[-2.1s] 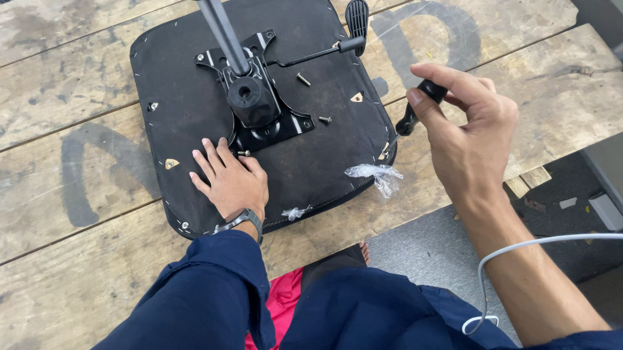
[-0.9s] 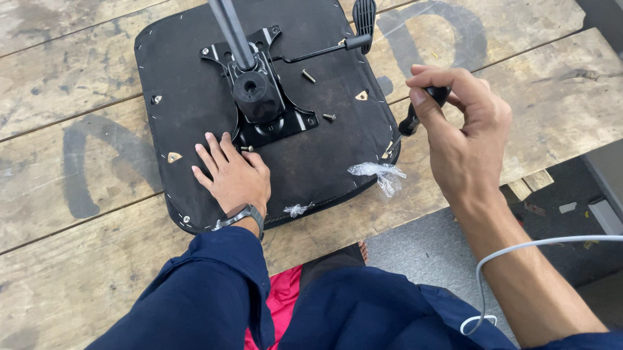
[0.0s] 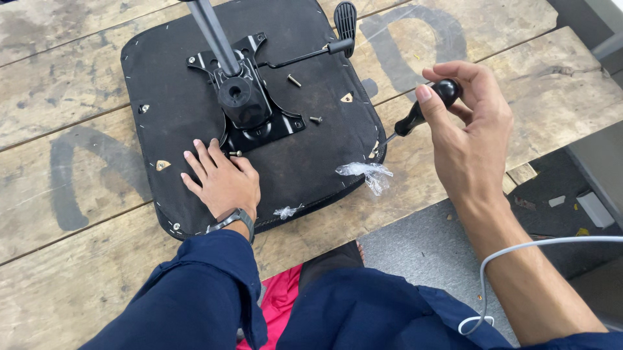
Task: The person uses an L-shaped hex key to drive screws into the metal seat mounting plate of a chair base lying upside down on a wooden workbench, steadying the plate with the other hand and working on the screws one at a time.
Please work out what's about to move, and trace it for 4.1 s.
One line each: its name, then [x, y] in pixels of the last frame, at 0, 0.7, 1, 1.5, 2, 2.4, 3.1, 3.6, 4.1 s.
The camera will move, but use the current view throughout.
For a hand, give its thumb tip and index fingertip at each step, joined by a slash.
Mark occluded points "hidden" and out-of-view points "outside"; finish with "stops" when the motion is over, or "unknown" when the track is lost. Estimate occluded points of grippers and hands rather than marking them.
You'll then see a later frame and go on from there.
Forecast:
black-handled screwdriver: [417, 114] [402, 123] [401, 120] [403, 113] [394, 109] [396, 108] [400, 107] [400, 113] [402, 112]
right hand: [422, 86]/[437, 70] [389, 116]/[406, 89] [387, 115]/[405, 87] [395, 104]/[410, 74] [383, 101]/[397, 70] [386, 98]/[399, 67] [410, 92]/[406, 63] [388, 103]/[399, 84] [395, 97]/[402, 82]

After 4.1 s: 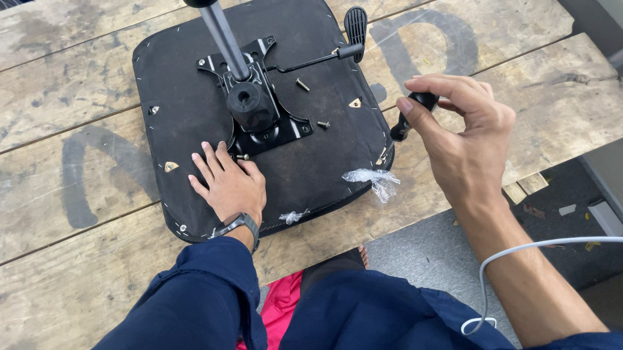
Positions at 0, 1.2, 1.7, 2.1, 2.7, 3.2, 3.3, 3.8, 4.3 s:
black-handled screwdriver: [409, 118] [404, 119] [405, 118] [410, 113] [419, 113] [419, 117] [421, 117] [418, 120] [419, 127]
right hand: [402, 102]/[409, 87] [395, 108]/[405, 88] [396, 105]/[407, 81] [412, 105]/[415, 76] [435, 105]/[432, 74] [423, 106]/[432, 81] [430, 106]/[434, 78] [421, 114]/[428, 91] [412, 115]/[427, 107]

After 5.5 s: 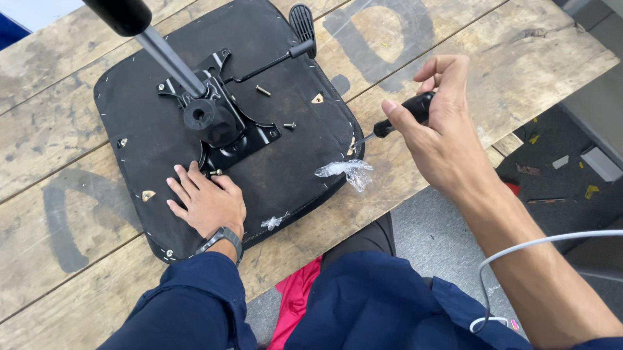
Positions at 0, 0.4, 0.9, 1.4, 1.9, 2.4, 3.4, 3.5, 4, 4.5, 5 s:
black-handled screwdriver: [399, 119] [406, 119] [396, 122] [395, 125] [395, 122] [388, 118] [375, 110] [376, 111] [376, 109] [377, 110] [374, 115]
right hand: [392, 105]/[425, 76] [385, 117]/[419, 83] [369, 138]/[394, 101] [371, 139]/[397, 102] [380, 118]/[399, 73] [376, 113]/[411, 85] [369, 111]/[379, 72] [371, 111]/[379, 75] [372, 110]/[378, 81] [371, 114]/[379, 83] [383, 117]/[375, 87]

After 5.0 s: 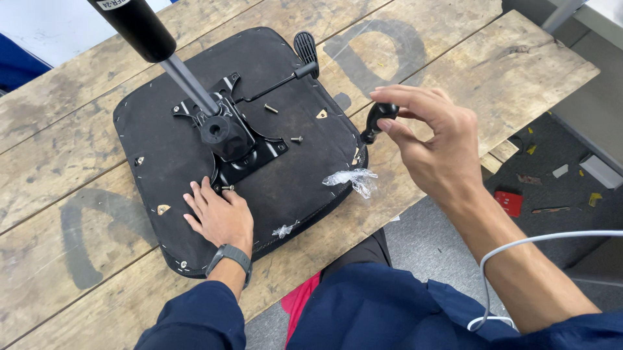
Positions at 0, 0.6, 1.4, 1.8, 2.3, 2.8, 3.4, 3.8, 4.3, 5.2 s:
black-handled screwdriver: [376, 122] [397, 119] [305, 164] [173, 200] [141, 206] [154, 215] [146, 232] [148, 233] [149, 232] [162, 228]
left hand: [225, 191]/[203, 176] [282, 168]/[267, 146] [318, 169]/[309, 144] [196, 186]/[188, 183] [160, 189]/[142, 187] [137, 189]/[123, 183] [92, 207]/[124, 211] [100, 211]/[127, 218] [104, 210]/[130, 217] [126, 187]/[162, 204]
right hand: [384, 124]/[376, 97] [412, 113]/[414, 85] [318, 165]/[310, 129] [327, 176]/[325, 157] [317, 184]/[317, 168] [303, 206]/[297, 171] [310, 226]/[311, 178] [313, 222]/[312, 175] [313, 223]/[313, 176] [312, 221]/[308, 178]

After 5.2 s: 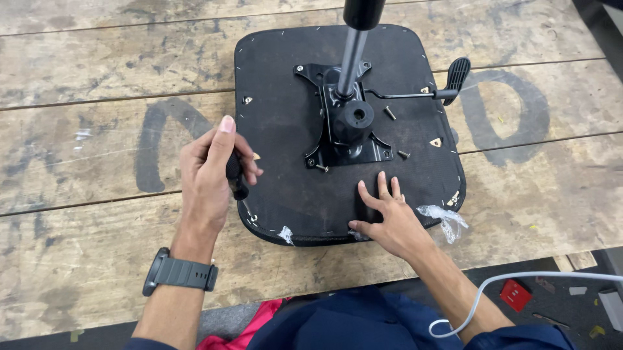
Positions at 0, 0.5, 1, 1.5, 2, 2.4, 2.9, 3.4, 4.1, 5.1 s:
black-handled screwdriver: [237, 181] [226, 175] [223, 175] [229, 175] [222, 180] [232, 178] [227, 177] [233, 175] [228, 179] [217, 184]
left hand: [223, 125]/[244, 156] [207, 135]/[225, 149] [241, 134]/[246, 146] [220, 135]/[233, 143] [240, 136]/[239, 147] [228, 138]/[235, 147] [235, 134]/[245, 142] [249, 148]/[232, 153] [218, 151]/[234, 151] [230, 152]/[234, 162]

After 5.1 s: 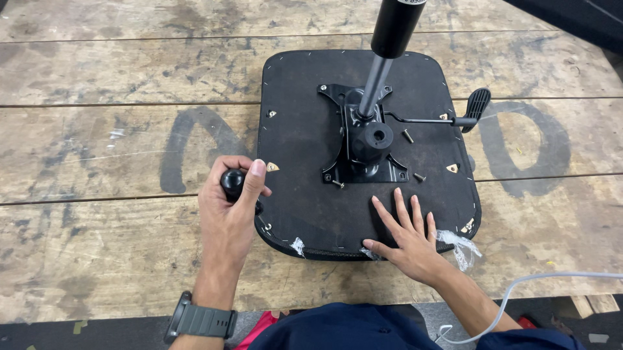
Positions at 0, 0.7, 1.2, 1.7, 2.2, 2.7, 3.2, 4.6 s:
left hand: [258, 166]/[260, 175] [265, 171]/[253, 178] [266, 166]/[268, 175] [258, 166]/[261, 186] [236, 172]/[264, 188] [257, 171]/[260, 181] [255, 175]/[249, 182] [219, 162]/[257, 173]

